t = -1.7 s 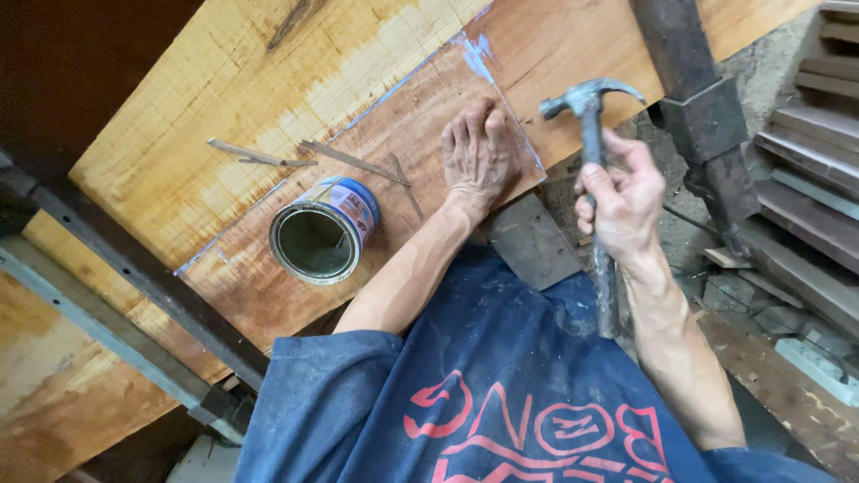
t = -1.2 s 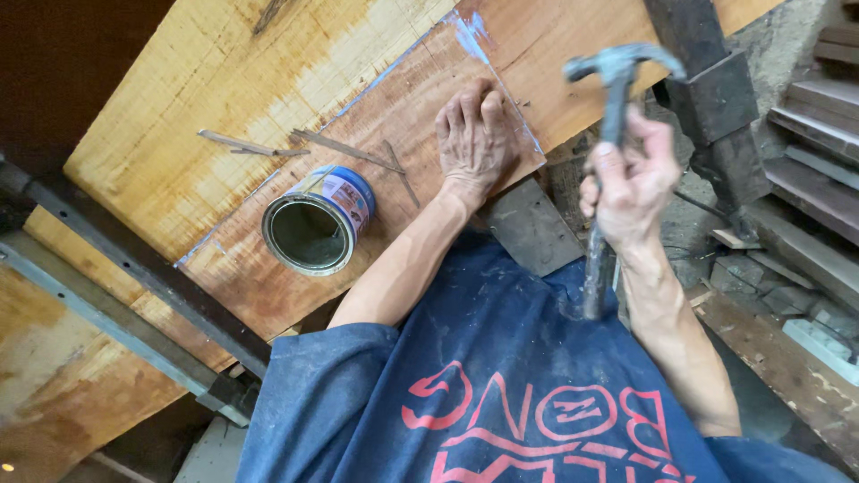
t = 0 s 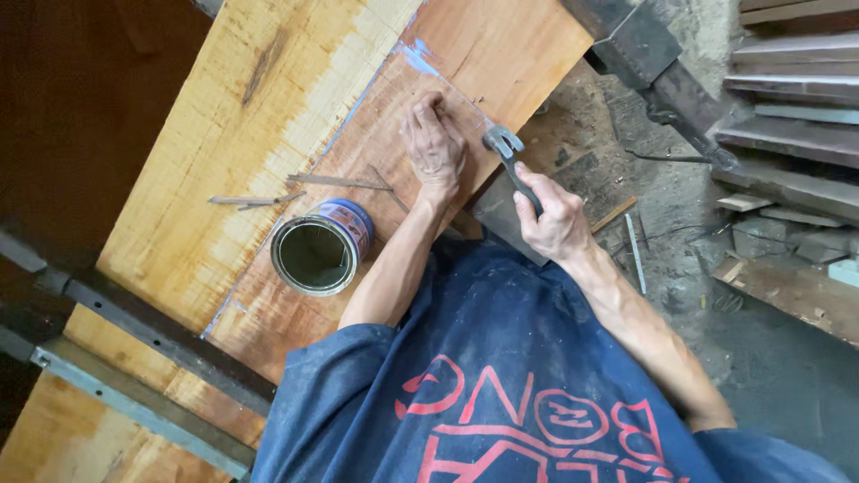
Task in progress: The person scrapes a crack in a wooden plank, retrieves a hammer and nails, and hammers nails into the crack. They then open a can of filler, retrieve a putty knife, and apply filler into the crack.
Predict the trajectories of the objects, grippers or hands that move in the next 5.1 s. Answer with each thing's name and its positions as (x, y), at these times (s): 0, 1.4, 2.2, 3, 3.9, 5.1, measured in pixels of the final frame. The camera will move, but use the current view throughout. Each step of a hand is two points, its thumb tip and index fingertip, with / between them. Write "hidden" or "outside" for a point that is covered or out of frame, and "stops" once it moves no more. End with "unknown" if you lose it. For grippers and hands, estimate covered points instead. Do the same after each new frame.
claw hammer: (517, 172) (471, 51) (514, 187) (388, 190) (397, 191) (397, 187)
left hand: (441, 112)/(439, 97) (439, 89)/(419, 60) (452, 126)/(443, 113) (327, 260)/(310, 264) (333, 238)/(324, 235) (344, 244)/(350, 232)
right hand: (520, 196)/(521, 173) (471, 75)/(473, 42) (513, 201)/(524, 187) (406, 209)/(403, 192) (416, 203)/(410, 188) (416, 206)/(411, 179)

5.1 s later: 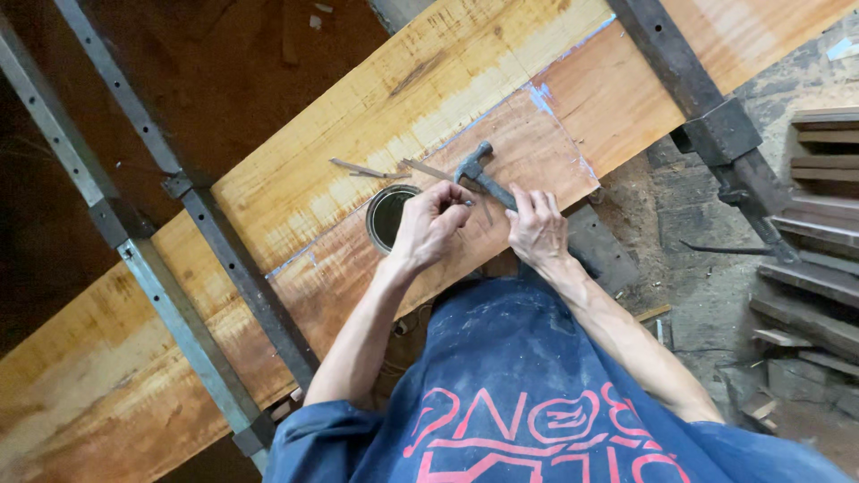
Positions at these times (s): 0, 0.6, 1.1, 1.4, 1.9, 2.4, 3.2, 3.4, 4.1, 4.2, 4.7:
claw hammer: (499, 192) (601, 157) (585, 160) (614, 154) (609, 144) (602, 135) (587, 131) (581, 108) (565, 110) (572, 108) (514, 188)
small nails: (467, 203) (558, 173) (557, 171) (575, 168) (551, 121) (530, 78) (523, 76) (515, 84) (517, 88) (519, 84) hidden
left hand: (465, 206)/(470, 201) (555, 173)/(558, 176) (560, 178)/(555, 167) (573, 173)/(560, 161) (540, 96)/(528, 88) (530, 82)/(524, 70) (527, 74)/(526, 69) (511, 84)/(509, 83) (510, 96)/(510, 92) (510, 96)/(509, 93) (498, 130)/(488, 132)
right hand: (510, 213)/(514, 188) (570, 186)/(586, 163) (574, 178)/(578, 168) (584, 174)/(593, 168) (605, 153)/(631, 129) (597, 140)/(611, 120) (584, 141)/(603, 113) (581, 122)/(593, 94) (567, 119)/(570, 96) (572, 127)/(578, 105) (527, 189)/(535, 170)

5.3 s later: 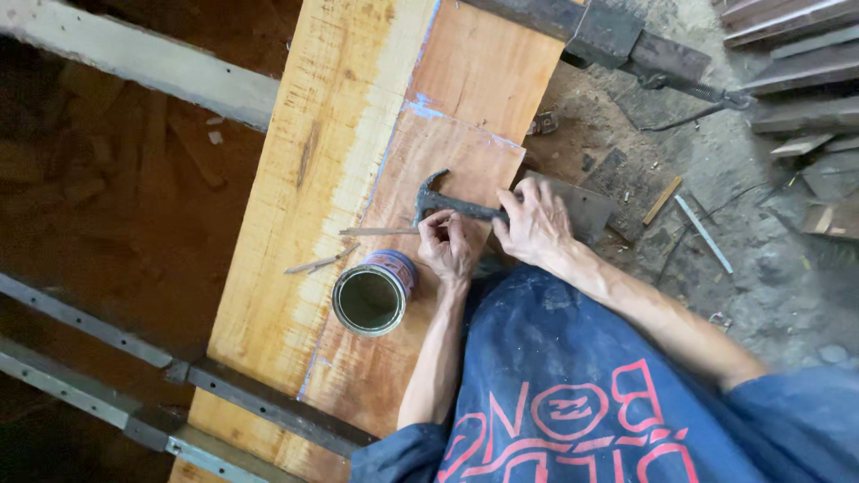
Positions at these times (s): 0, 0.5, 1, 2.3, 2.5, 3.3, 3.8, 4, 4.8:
claw hammer: (467, 208) (430, 200) (445, 202) (445, 202) (445, 202) (590, 126) (551, 109) (535, 107) (537, 111)
open tin can with blue label: (373, 294) (373, 294) (363, 297) (370, 290) (377, 297) (394, 271) stops
thin wood strip: (378, 231) (378, 231) (377, 221) (396, 254) (380, 226) stops
left hand: (451, 213)/(447, 214) (370, 302)/(358, 306) (360, 322)/(334, 328) (367, 312)/(346, 308) (371, 323)/(357, 313) (472, 252)/(457, 255) (511, 186)/(506, 145) (509, 185)/(504, 143) (515, 182)/(507, 141)
right hand: (498, 222)/(503, 195) (447, 228)/(435, 210) (410, 234)/(409, 227) (410, 281)/(390, 254) (434, 262)/(422, 240) (601, 153)/(585, 126) (561, 125)/(547, 92) (547, 124)/(534, 91) (549, 121)/(533, 92)

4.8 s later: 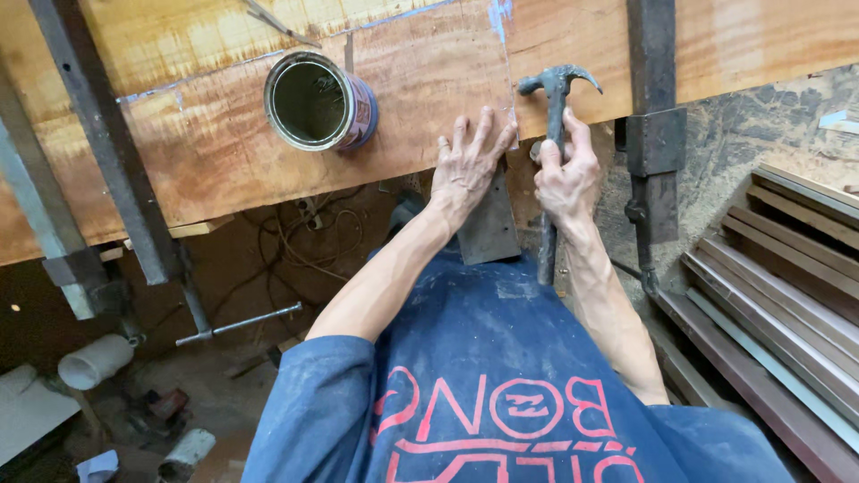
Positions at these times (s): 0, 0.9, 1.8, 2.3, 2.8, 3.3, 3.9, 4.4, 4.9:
claw hammer: (556, 127) (541, 219) (442, 201) (358, 240) (337, 334) (238, 369) (140, 369) (82, 376) (141, 364)
open tin can with blue label: (319, 103) (319, 103) (303, 239) (305, 317) (318, 416) (223, 453) (136, 466) (73, 475) (106, 439)
left hand: (483, 161)/(513, 124) (341, 154)/(324, 165) (288, 260)/(257, 242) (299, 342)/(284, 336) (330, 433)/(328, 435) (233, 468)/(238, 464) (148, 474)/(162, 475) (88, 473)/(105, 476) (124, 435)/(132, 440)
right hand: (554, 143)/(571, 110) (534, 240)/(548, 218) (405, 248)/(426, 220) (334, 305)/(344, 285) (333, 400)/(332, 373) (222, 427)/(222, 414) (88, 422)/(96, 413) (38, 424)/(43, 420) (104, 398)/(107, 391)

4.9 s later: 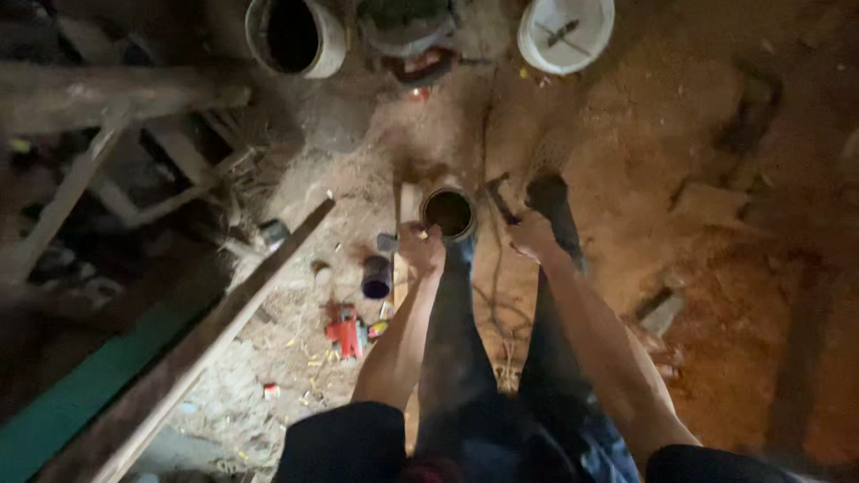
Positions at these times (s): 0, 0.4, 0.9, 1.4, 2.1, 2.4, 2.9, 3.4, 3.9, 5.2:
claw hammer: (506, 212) (466, 147) (475, 138) (475, 138) (475, 138) (475, 138) (475, 138) (475, 138) hidden hidden
open tin can with blue label: (448, 213) (438, 154) (420, 126) (437, 142) (419, 154) (423, 128) (425, 129) (425, 129) hidden hidden
flat putty applicator stick: (564, 42) (564, 42) (555, 34) (571, 54) (556, 62) (550, 66) (576, 63) (738, 111) outside outside
left hand: (435, 223)/(418, 223) (430, 170)/(407, 170) (419, 153)/(409, 152) (488, 167)/(481, 158) (433, 159)/(422, 160) (451, 149)/(436, 135) (483, 174)/(478, 167) (538, 202)/(537, 195) (671, 381)/(661, 367) outside
right hand: (507, 228)/(513, 239) (502, 153)/(502, 151) (574, 62)/(573, 41) (578, 69)/(586, 54) (572, 77)/(564, 66) (578, 83)/(572, 73) (597, 88)/(600, 80) (701, 184)/(712, 176) outside outside

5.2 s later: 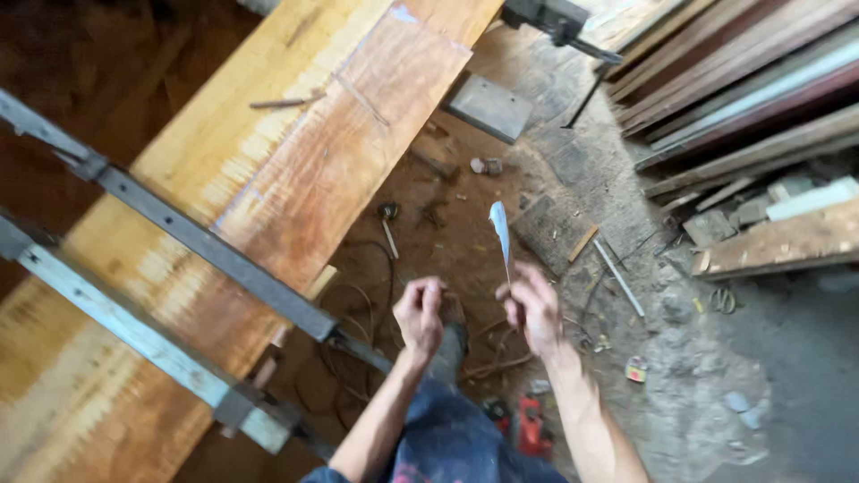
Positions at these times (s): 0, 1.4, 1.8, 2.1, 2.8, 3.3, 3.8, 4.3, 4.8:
flat putty applicator stick: (503, 241) (462, 35) (466, 37) (468, 42) (457, 38) (442, 30) (432, 29) (435, 31) (471, 42)
left hand: (433, 283)/(437, 278) (414, 77)/(408, 77) (415, 77)/(408, 77) (409, 79)/(403, 78) (411, 78)/(403, 79) (411, 74)/(403, 76) (411, 78)/(403, 79) stops
right hand: (517, 284)/(511, 266) (484, 49)/(472, 35) (492, 53)/(482, 42) (495, 56)/(484, 43) (477, 50)/(467, 39) (465, 43)/(457, 39) (456, 45)/(445, 39) (459, 40)/(447, 32) (495, 57)/(484, 47)

